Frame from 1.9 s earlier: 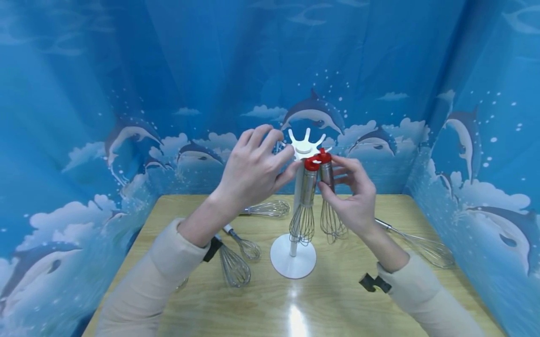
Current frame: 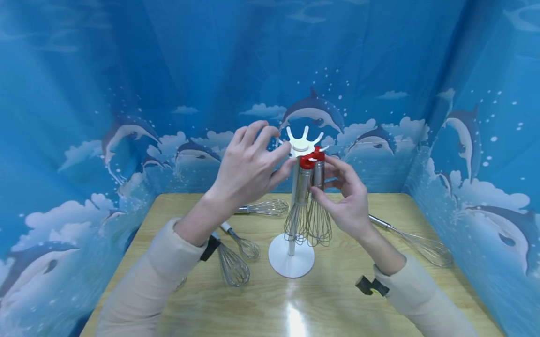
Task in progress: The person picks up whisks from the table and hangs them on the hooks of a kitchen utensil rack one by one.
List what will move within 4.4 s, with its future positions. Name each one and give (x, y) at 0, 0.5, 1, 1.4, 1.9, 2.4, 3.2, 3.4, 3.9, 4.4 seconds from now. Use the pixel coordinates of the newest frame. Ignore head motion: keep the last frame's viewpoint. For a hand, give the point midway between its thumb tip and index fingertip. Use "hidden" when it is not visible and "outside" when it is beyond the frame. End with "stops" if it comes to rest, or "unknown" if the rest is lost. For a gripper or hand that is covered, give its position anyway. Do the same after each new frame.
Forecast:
red-capped steel whisk: (319, 196) (320, 197) (322, 199) (321, 199) (312, 200) (305, 201) (305, 204) (307, 204) (306, 204) (300, 201)
left hand: (288, 154) (290, 153) (291, 152) (288, 151) (280, 148) (275, 146) (277, 149) (280, 148) stops
right hand: (318, 174) (320, 175) (323, 178) (320, 180) (312, 180) (308, 180) (308, 185) (309, 186) (307, 185) (303, 183)

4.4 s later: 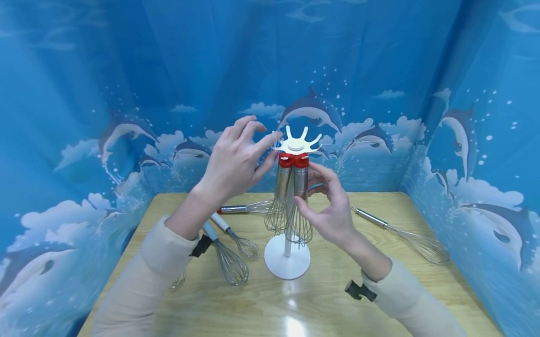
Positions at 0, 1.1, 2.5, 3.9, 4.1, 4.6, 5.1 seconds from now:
left hand: (277, 143) (277, 156) stops
right hand: (302, 181) (302, 181) (306, 187) (339, 199) (344, 199) (353, 200) (359, 202)

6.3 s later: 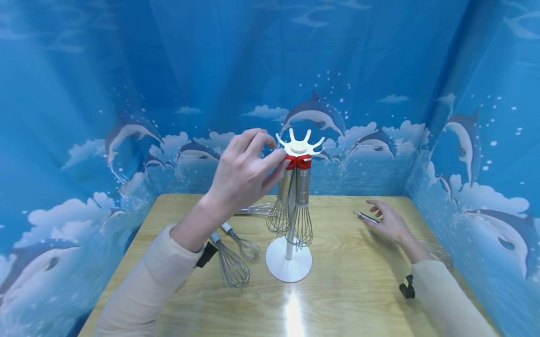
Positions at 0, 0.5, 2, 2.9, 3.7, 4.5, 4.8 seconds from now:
all-steel whisk with hanging loop: (402, 235) (402, 235) (399, 238) (398, 239) (393, 237) (386, 233) (383, 232)
right hand: (366, 211) (366, 212) (360, 219) (356, 220) (355, 217) (353, 210) (351, 207)

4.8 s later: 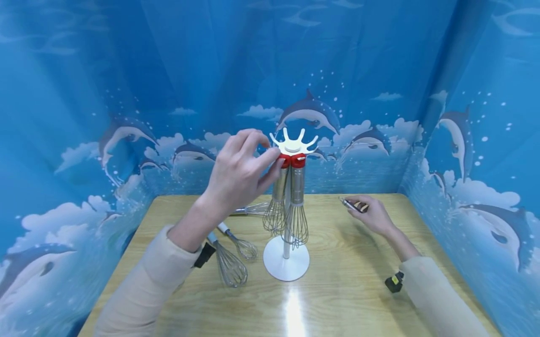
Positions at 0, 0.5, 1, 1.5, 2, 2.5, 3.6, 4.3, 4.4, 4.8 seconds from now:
all-steel whisk with hanging loop: (378, 229) (371, 228) (365, 226) (361, 226) (358, 225) (354, 223) (346, 218) (343, 214) stops
right hand: (347, 205) (343, 201) (338, 199) (336, 199) (334, 198) (334, 196) (334, 191) (335, 182) (336, 180) (332, 176)

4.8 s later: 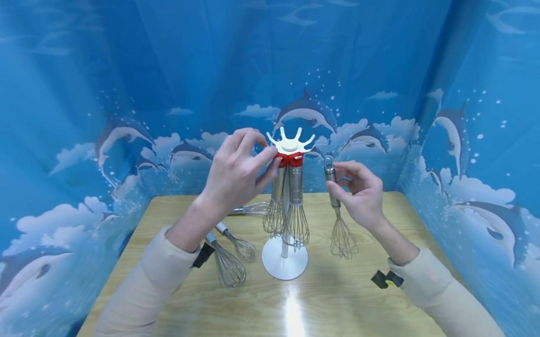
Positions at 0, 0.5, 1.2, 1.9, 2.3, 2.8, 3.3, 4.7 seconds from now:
all-steel whisk with hanging loop: (337, 211) (335, 208) (333, 200) (331, 202) (328, 202) (322, 202) (314, 199) (309, 197)
right hand: (329, 175) (326, 172) (324, 161) (318, 161) (316, 162) (314, 166) (308, 167) (307, 168)

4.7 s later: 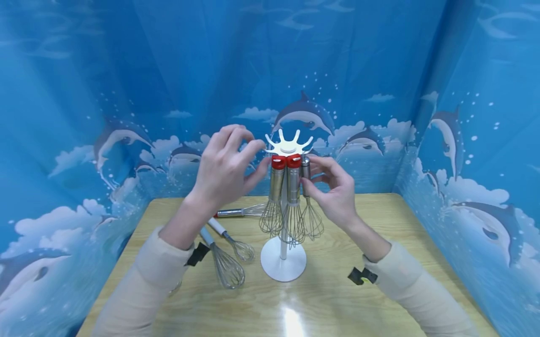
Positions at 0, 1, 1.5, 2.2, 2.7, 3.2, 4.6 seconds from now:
white utensil rack: (286, 208) (287, 206) (289, 205) (293, 203) (296, 203) stops
all-steel whisk with hanging loop: (307, 198) (310, 195) (312, 192) (314, 189) (318, 186) (320, 184) hidden
left hand: (264, 153) (269, 146) (274, 142) (279, 142) (284, 143) (288, 149) (289, 152)
right hand: (304, 169) (309, 167) (312, 163) (316, 158) (319, 155) (320, 162) (319, 174)

